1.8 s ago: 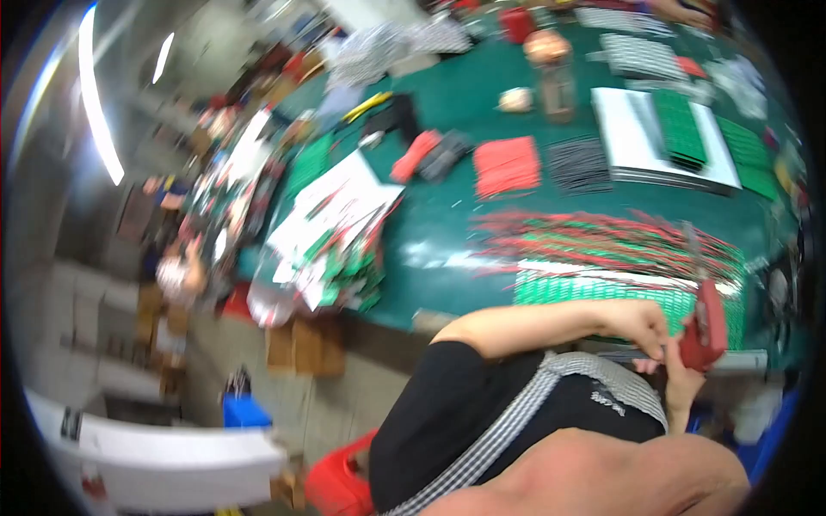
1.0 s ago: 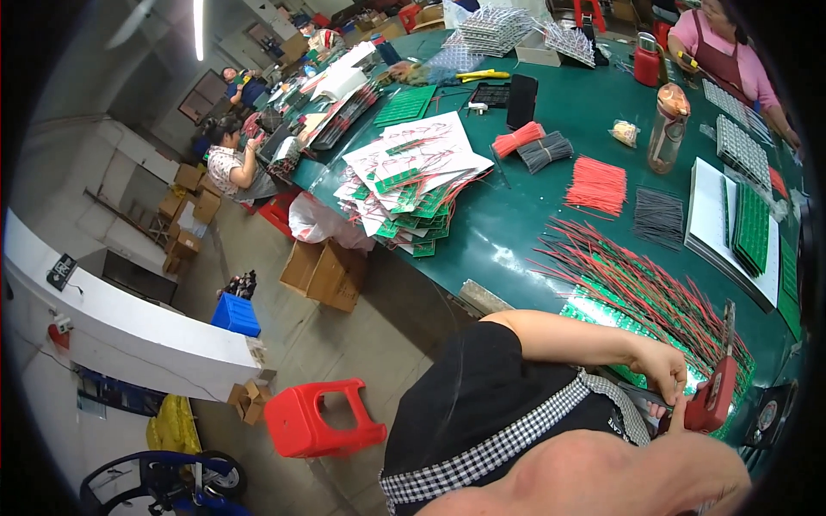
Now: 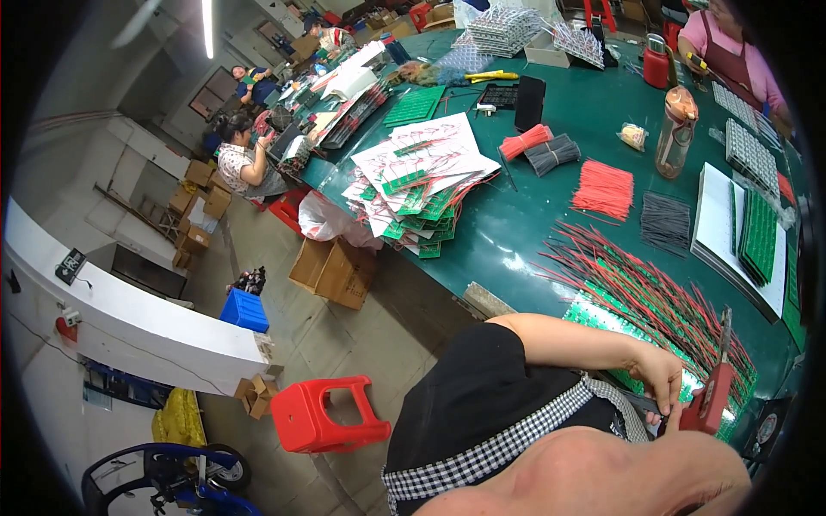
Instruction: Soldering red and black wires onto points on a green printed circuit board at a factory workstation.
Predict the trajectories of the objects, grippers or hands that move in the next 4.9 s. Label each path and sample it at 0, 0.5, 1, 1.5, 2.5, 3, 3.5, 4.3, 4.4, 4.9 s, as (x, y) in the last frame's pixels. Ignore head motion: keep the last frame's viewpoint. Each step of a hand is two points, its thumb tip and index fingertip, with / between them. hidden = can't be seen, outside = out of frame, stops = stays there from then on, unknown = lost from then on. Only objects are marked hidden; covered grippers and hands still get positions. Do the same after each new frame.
red soldering gun: hidden hidden (720, 365) (723, 347) (720, 351) (718, 342) stops
left hand: (662, 413)/(663, 416) (663, 412)/(661, 417) (670, 400)/(667, 402) (675, 381)/(673, 384) (675, 377)/(673, 382) (673, 376)/(670, 379) (676, 374)/(673, 379) (676, 372)/(671, 376) (680, 368)/(675, 373) (673, 372)/(671, 375)

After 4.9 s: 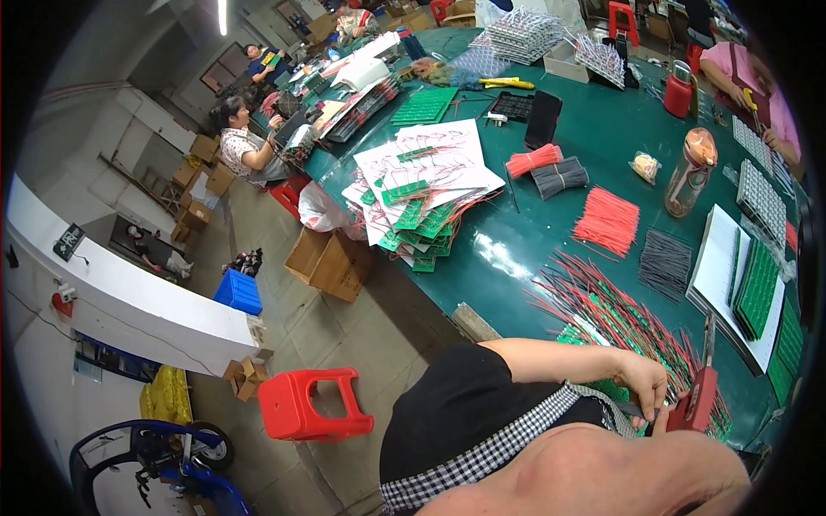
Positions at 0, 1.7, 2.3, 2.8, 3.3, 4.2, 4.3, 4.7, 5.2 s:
red soldering gun: (700, 399) (699, 401) (699, 400) (697, 398) (700, 398) (693, 422) (686, 430) (648, 481) (643, 447)
small bunch of black wires: hidden hidden hidden hidden hidden hidden hidden (594, 359) (553, 363)
left hand: (648, 418)/(646, 421) (648, 421)/(645, 424) (648, 420)/(645, 422) (650, 419)/(646, 423) (649, 421)/(647, 425) (642, 434)/(643, 434) (640, 432)/(645, 434) (584, 354)/(594, 356) (543, 352)/(556, 351)
right hand: (665, 409)/(683, 393) (668, 404)/(684, 391) (659, 404)/(677, 389) (662, 408)/(684, 393) (657, 411)/(677, 394) (657, 428)/(680, 415) (650, 431)/(671, 418) (622, 479)/(647, 461) (627, 454)/(633, 427)

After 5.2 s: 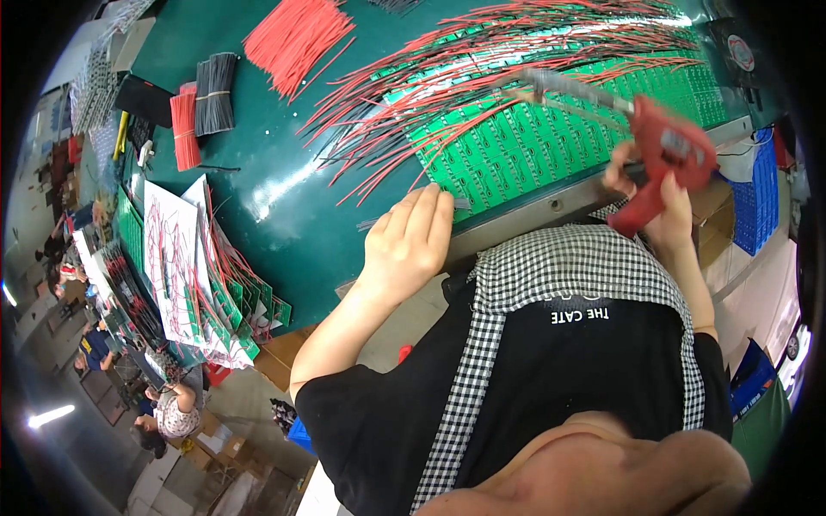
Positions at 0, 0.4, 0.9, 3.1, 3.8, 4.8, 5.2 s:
red soldering gun: (667, 142) (587, 65) (499, 39) (499, 19) outside (757, 136) (761, 169)
left hand: (435, 211)/(441, 194) (441, 212)/(436, 197) (432, 190)/(428, 169) (480, 164)/(471, 160) (478, 168)/(470, 158) (468, 162)/(465, 144) (462, 191)/(462, 174)
right hand: (665, 175)/(623, 130) (611, 75)/(547, 70) (520, 40)/(463, 61) (519, 21)/(463, 38) (606, 50)/(545, 24) (748, 178)/(734, 138) (749, 194)/(741, 154)

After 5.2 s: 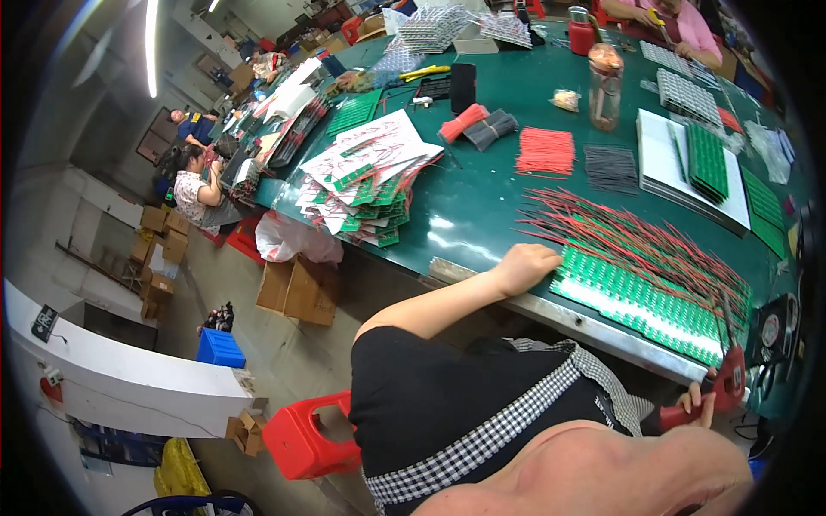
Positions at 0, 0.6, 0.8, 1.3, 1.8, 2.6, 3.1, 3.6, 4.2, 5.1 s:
red soldering gun: (731, 378) (726, 324) (715, 295) (699, 280) (716, 327) (707, 322) (708, 323) (707, 322) (678, 298) (675, 287)
small bunch of black wires: hidden hidden hidden hidden (609, 182) (619, 209) (566, 205) (545, 274) (553, 263) (567, 193)
left hand: (550, 269)/(557, 262) (541, 279)/(548, 273) (545, 282)/(551, 275) (553, 258)/(559, 255) (603, 187)/(604, 184) (615, 212)/(617, 209) (565, 200)/(566, 201) (542, 277)/(542, 275) (547, 264)/(550, 259) (562, 198)/(564, 195)
right hand: (713, 394)/(719, 367) (726, 339)/(718, 316) (719, 314)/(708, 293) (704, 298)/(691, 277) (714, 350)/(700, 319) (710, 334)/(697, 308) (710, 336)/(697, 312) (708, 333)/(696, 309) (684, 307)/(661, 286) (677, 300)/(656, 278)

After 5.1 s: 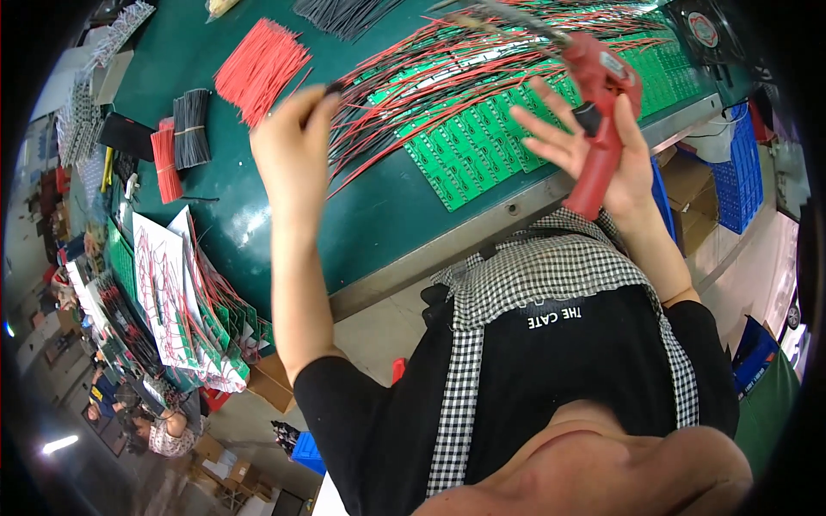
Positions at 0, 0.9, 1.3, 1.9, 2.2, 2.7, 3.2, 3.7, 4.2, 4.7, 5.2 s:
red soldering gun: (601, 72) (643, 110) (644, 106) (604, 85) (640, 121) (596, 196) (595, 201) (590, 212) (583, 214) (607, 207) (598, 205)
small bunch of black wires: (334, 88) (415, 26) (381, 168) (418, 184) (402, 171) (418, 166) (425, 172) (426, 176) (428, 172) (425, 176) (442, 168)
left hand: (336, 103)/(333, 94) (416, 34)/(407, 28) (375, 174)/(372, 165) (416, 195)/(411, 185) (388, 185)/(391, 167) (394, 187)/(407, 158) (395, 192)/(412, 164) (401, 198)/(413, 169) (401, 192)/(415, 165) (406, 192)/(411, 166) (417, 187)/(431, 159)
right hand: (625, 95)/(557, 70) (662, 131)/(611, 95) (663, 125)/(609, 94) (624, 101)/(567, 84) (641, 161)/(597, 123) (562, 234)/(552, 177) (560, 235)/(556, 175) (557, 240)/(555, 187) (558, 244)/(555, 181) (578, 237)/(571, 176) (567, 240)/(564, 179)

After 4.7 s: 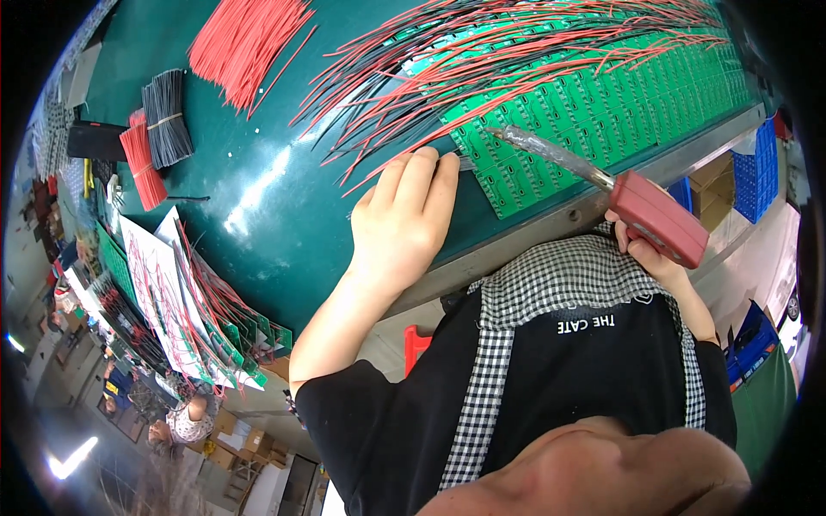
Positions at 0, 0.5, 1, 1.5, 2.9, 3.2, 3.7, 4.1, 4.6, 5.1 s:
red soldering gun: (656, 217) (646, 212) (646, 219) (663, 215) (668, 215) (664, 217) (656, 223) (680, 213) (670, 211) (665, 217)
small bunch of black wires: (463, 164) (483, 155) (484, 156) (505, 148) (388, 202) (396, 195) (396, 195) (397, 191) (413, 183) (412, 182)
left hand: (439, 181)/(448, 152) (452, 175)/(472, 145) (455, 175)/(476, 142) (466, 169)/(488, 134) (483, 156)/(495, 126) (490, 154)/(501, 127) (489, 152)/(498, 127) (490, 153)/(500, 126) (506, 147)/(519, 117) (506, 146)/(517, 116)
right hand: (625, 247)/(619, 173) (611, 245)/(612, 175) (617, 248)/(617, 182) (636, 244)/(628, 172) (643, 240)/(637, 170) (633, 240)/(632, 180) (624, 245)/(634, 180) (651, 238)/(645, 173) (649, 232)/(636, 169) (637, 238)/(639, 176)

